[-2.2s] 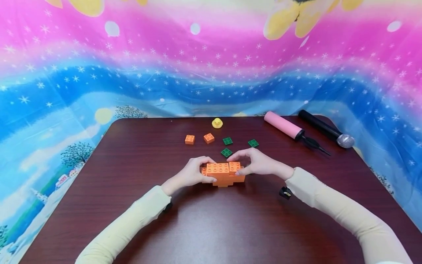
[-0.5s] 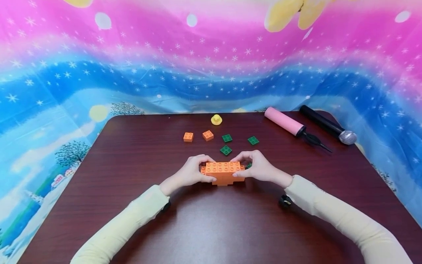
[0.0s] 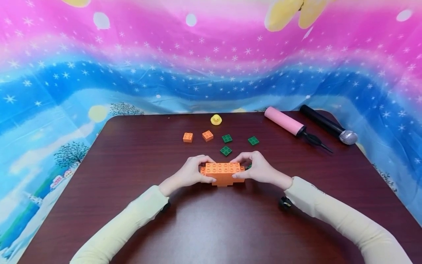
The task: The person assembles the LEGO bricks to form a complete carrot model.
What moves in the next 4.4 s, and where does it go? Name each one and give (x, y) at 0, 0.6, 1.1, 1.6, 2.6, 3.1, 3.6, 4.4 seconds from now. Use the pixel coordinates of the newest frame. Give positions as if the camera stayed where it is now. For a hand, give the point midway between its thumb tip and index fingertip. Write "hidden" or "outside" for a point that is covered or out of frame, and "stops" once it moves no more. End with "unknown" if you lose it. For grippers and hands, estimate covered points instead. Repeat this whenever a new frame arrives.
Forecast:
left hand: (213, 173) (213, 173) (213, 172) (213, 172) (198, 162) (187, 138) (185, 135) (187, 140)

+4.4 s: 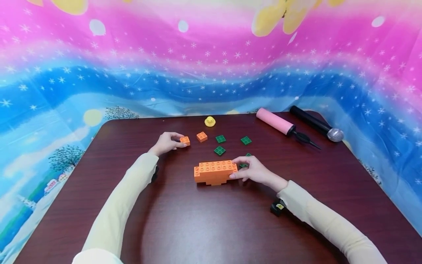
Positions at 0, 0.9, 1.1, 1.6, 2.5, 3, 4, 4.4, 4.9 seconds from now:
small orange square brick: (185, 141) (209, 160) stops
left hand: (182, 141) (207, 161) (207, 163) (208, 164) (208, 164) stops
right hand: (227, 169) (226, 169) (226, 169) (226, 169) (226, 169) (226, 169) (226, 168) (226, 169) (229, 151)

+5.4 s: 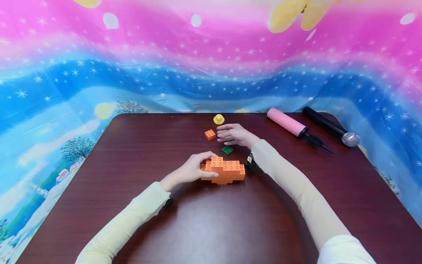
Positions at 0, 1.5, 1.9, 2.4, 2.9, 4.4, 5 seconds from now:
small orange square brick: (210, 134) (208, 134) (216, 135) (231, 149) (229, 161) stops
right hand: (215, 132) (206, 135) (212, 135) (226, 149) (225, 161) (223, 163) (223, 164)

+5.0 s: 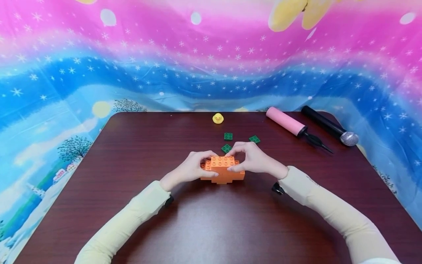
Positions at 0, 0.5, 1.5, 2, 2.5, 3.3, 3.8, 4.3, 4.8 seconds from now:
green square LEGO plate: (256, 159) (256, 159) (256, 159) (256, 159) (256, 159) (245, 152) (234, 162) stops
right hand: (223, 164) (223, 165) (250, 154) (254, 156) (253, 159) (241, 152) (230, 161) stops

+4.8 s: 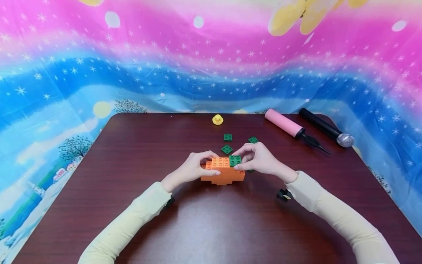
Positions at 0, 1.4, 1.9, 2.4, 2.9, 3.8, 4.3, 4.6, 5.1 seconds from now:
green square LEGO plate: (227, 150) (227, 150) (227, 150) (228, 149) (221, 148) (209, 156) (211, 159) stops
left hand: (217, 167) (216, 160) (223, 148) (225, 149) (217, 147) (205, 157) (207, 161) stops

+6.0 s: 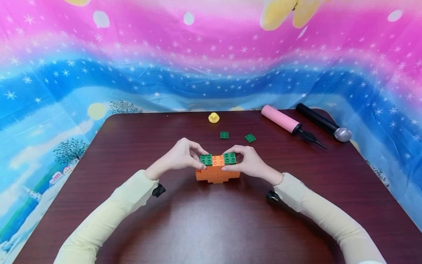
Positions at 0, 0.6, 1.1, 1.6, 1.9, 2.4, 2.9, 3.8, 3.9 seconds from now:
green square LEGO plate: hidden hidden (246, 164) (246, 164) (246, 163) (241, 150) (218, 156) (217, 159) (217, 159)
left hand: (204, 162) (212, 162) stops
right hand: (219, 163) (219, 163) (229, 157) (245, 158) (241, 162) (237, 151) (215, 157) (212, 161) (212, 161)

